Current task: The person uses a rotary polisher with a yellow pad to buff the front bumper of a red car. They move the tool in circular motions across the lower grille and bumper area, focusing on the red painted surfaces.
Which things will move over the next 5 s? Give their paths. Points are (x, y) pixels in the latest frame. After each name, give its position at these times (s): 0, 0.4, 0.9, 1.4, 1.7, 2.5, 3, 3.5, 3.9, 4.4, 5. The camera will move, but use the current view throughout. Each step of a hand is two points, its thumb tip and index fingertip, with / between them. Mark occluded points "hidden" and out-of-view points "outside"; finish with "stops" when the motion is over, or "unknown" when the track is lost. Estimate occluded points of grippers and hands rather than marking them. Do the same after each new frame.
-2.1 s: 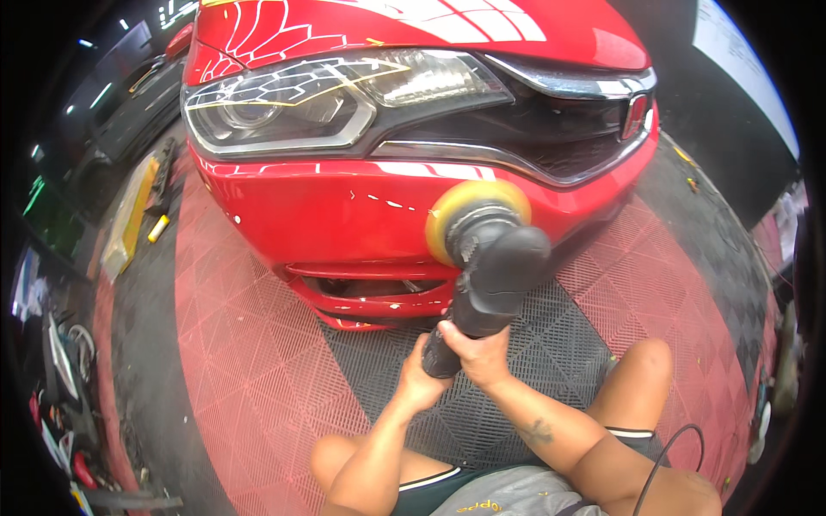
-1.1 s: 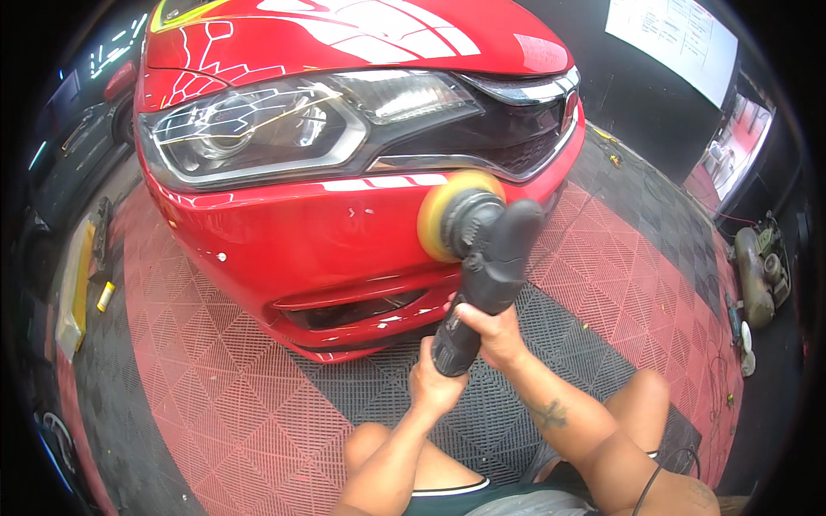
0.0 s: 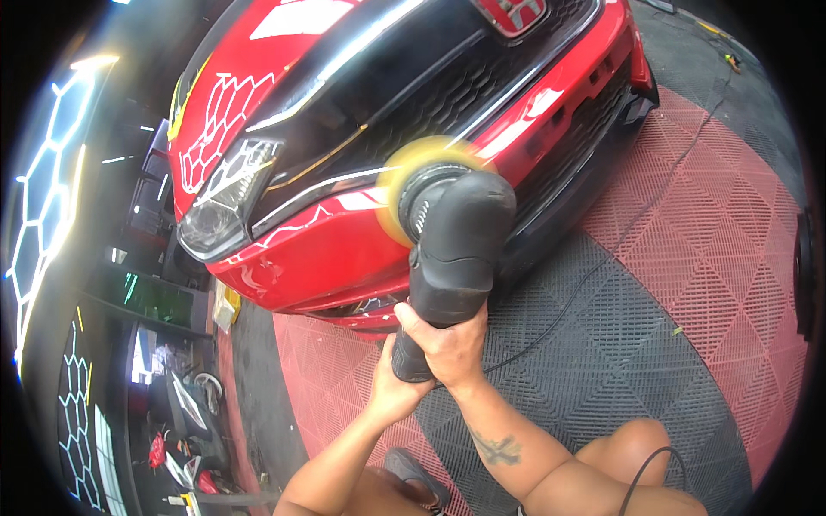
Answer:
black rotary polisher with yellow pad: (448, 262) (350, 306) (367, 296) (471, 293) (412, 307) (437, 299) (471, 293) (428, 293) (352, 295) (340, 309) (281, 313)
left hand: (441, 372)/(411, 335) (411, 382)/(397, 358) (391, 365)/(372, 339) (425, 355)/(408, 326) (379, 364)/(364, 337) (388, 356)/(374, 329) (437, 369)/(416, 328) (437, 376)/(414, 341) (407, 377)/(386, 348) (344, 387)/(345, 349) (290, 350)/(290, 324)
right hand: (395, 313)/(435, 267) (328, 367)/(375, 301) (328, 351)/(354, 309) (489, 328)/(446, 283) (395, 364)/(381, 311) (438, 346)/(406, 302) (474, 319)/(450, 285) (395, 316)/(410, 291) (334, 366)/(351, 320) (338, 375)/(348, 334) (300, 364)/(296, 328)

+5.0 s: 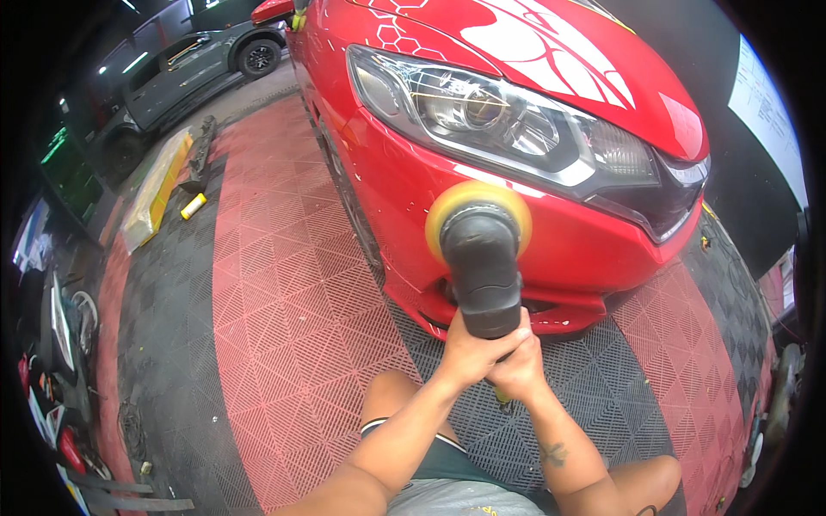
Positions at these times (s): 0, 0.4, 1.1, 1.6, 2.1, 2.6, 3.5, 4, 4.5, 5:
black rotary polisher with yellow pad: (487, 281) (405, 255) (488, 259) (368, 215) (314, 160) (353, 190) (621, 280) (557, 267) (630, 292) (676, 297)
left hand: (522, 332)/(509, 299) (452, 297)/(443, 268) (529, 314)/(522, 287) (348, 175)/(390, 195) (294, 99)/(333, 121) (324, 140)/(375, 169) (642, 280)/(627, 276) (564, 259)/(562, 266) (650, 313)/(637, 295) (695, 303)/(682, 292)
right hand: (478, 354)/(499, 307) (436, 345)/(461, 270) (480, 360)/(511, 309) (382, 347)/(416, 218) (294, 231)/(350, 145) (339, 311)/(398, 187) (631, 423)/(640, 321) (580, 424)/(595, 301) (621, 422)/(641, 336) (673, 396)/(679, 332)

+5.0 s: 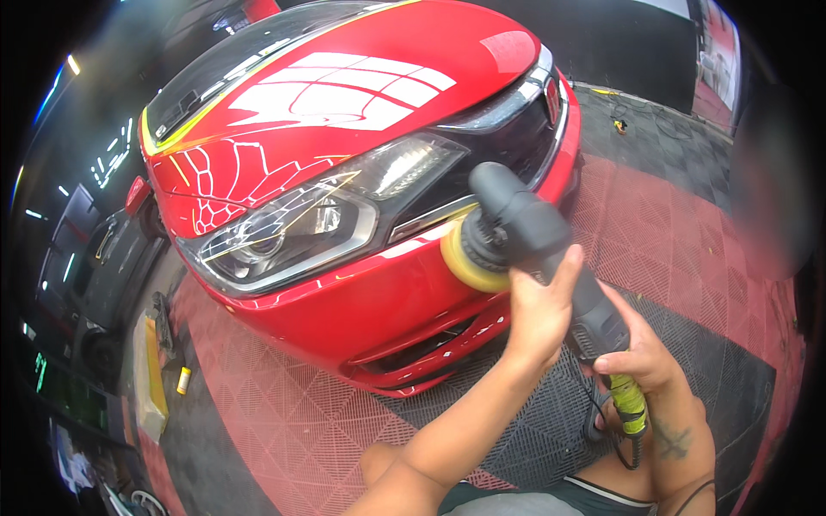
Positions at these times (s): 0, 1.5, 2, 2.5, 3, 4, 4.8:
black rotary polisher with yellow pad: (545, 258) (568, 234) (487, 260) (384, 347) (290, 375) (331, 376) (354, 364)
left hand: (571, 247)/(557, 241) (587, 203)/(573, 220) (519, 239)/(498, 240) (422, 356)/(416, 341) (302, 386)/(324, 357) (354, 395)/(348, 366) (405, 386)/(385, 358)
right hand: (595, 369)/(584, 281) (647, 297)/(607, 241) (594, 355)/(551, 263) (492, 434)/(454, 349) (392, 427)/(330, 376) (443, 409)/(420, 371) (397, 421)/(388, 351)

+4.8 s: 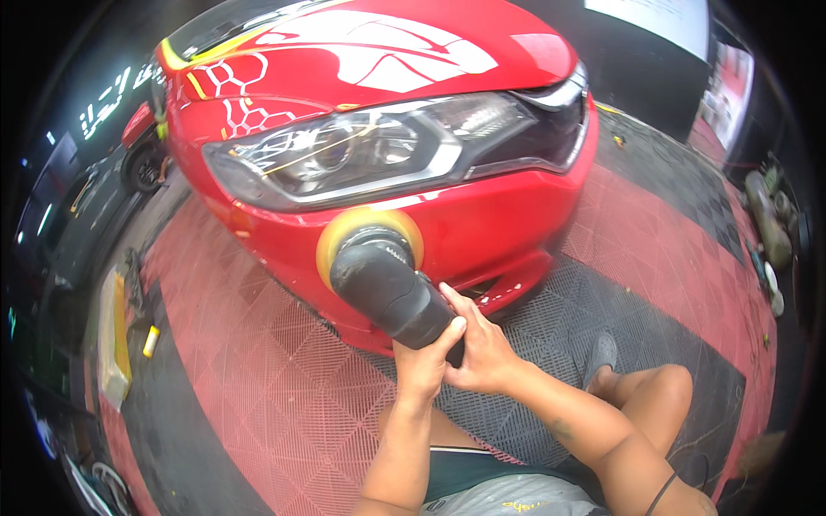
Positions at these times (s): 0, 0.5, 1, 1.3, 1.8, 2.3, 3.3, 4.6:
black rotary polisher with yellow pad: (403, 299) (485, 257) (507, 261) (513, 257) (523, 257) (446, 287) (507, 262) (358, 306)
left hand: (462, 322)/(437, 294) (488, 345)/(445, 316) (514, 361)/(475, 333) (513, 353)/(474, 334) (513, 358)/(478, 339) (453, 390)/(424, 363) (495, 353)/(464, 334) (420, 383)/(403, 369)
right hand: (440, 366)/(446, 284) (460, 328)/(479, 290) (503, 289)/(511, 261) (513, 284)/(525, 258) (523, 277)/(532, 258) (429, 329)/(454, 288) (515, 277)/(522, 254) (367, 366)/(407, 291)

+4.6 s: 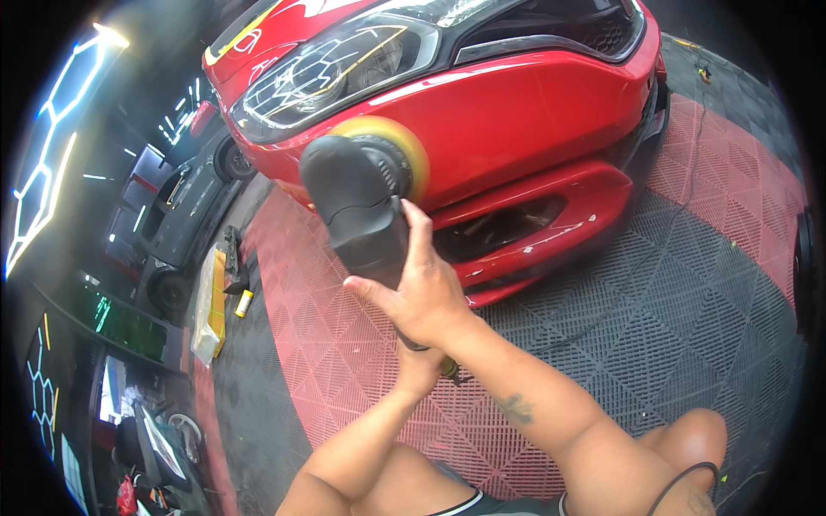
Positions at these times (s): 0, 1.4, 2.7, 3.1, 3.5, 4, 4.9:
black rotary polisher with yellow pad: (365, 226) (355, 220) (380, 215) (545, 181) (407, 209) (309, 237) (503, 197)
left hand: (454, 331)/(440, 312) (468, 321)/(440, 301) (489, 318)/(465, 303) (538, 309)/(513, 276) (485, 326)/(470, 314) (422, 322)/(415, 307) (515, 324)/(491, 291)
right hand: (349, 287)/(411, 202) (345, 272)/(399, 179) (373, 272)/(432, 179) (529, 186)/(559, 166) (379, 264)/(441, 181) (301, 288)/(335, 200) (463, 232)/(517, 182)

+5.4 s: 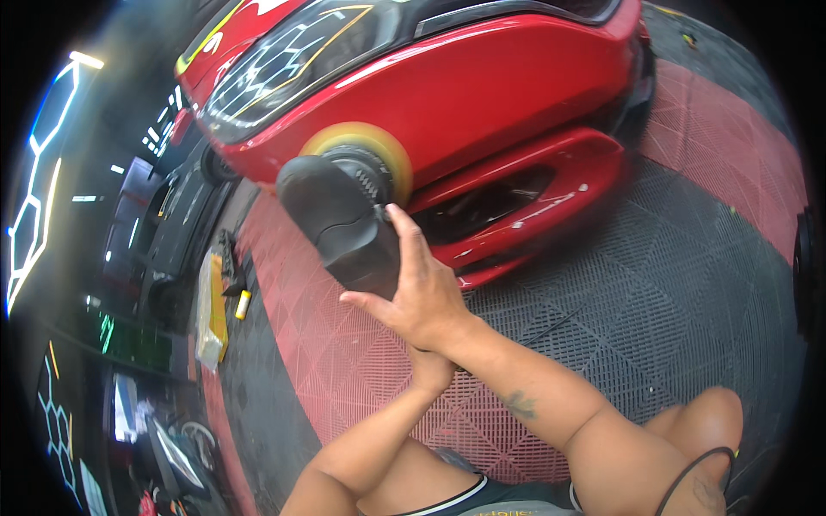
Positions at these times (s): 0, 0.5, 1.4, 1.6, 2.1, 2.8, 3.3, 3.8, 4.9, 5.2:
black rotary polisher with yellow pad: (355, 239) (532, 142) (616, 100) (564, 113) (546, 125) (562, 113) (470, 147) (610, 110) (560, 121) (639, 107)
left hand: (456, 324)/(446, 309) (545, 283)/(524, 263) (613, 230)/(582, 204) (578, 259)/(564, 249) (566, 272)/(548, 257) (585, 263)/(573, 260) (545, 289)/(525, 269) (605, 242)/(569, 221) (563, 263)/(516, 238) (620, 208)/(574, 185)
right hand: (348, 303)/(401, 202) (530, 160)/(563, 131) (624, 87)/(620, 95) (565, 116)/(587, 104) (555, 141)/(583, 114) (568, 119)/(586, 104) (466, 188)/(516, 127) (613, 108)/(611, 108) (558, 126)/(577, 115) (653, 94)/(633, 92)

